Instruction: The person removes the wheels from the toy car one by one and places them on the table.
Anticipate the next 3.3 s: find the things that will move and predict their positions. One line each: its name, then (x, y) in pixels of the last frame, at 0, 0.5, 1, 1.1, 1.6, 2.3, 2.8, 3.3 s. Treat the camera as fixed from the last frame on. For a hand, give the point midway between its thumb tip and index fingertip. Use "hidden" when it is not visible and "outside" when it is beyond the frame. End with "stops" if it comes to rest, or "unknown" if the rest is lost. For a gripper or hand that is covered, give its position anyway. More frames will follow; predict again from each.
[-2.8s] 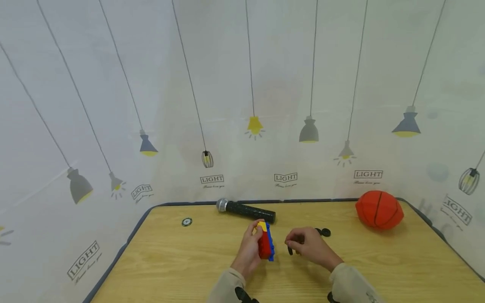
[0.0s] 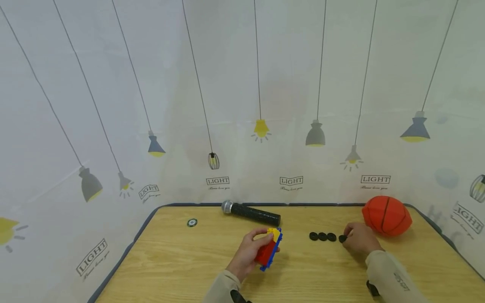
red, yellow and blue toy car: (270, 248) (271, 250) (273, 252) (273, 253) (273, 254) (276, 253) (278, 250) (282, 245)
left hand: (270, 227) (274, 229) (277, 233) (278, 234) (279, 238) (283, 238) (278, 240) (269, 240)
right hand: (340, 236) (338, 235) (338, 233) (337, 231) (322, 226) (284, 240) (287, 242) (292, 240)

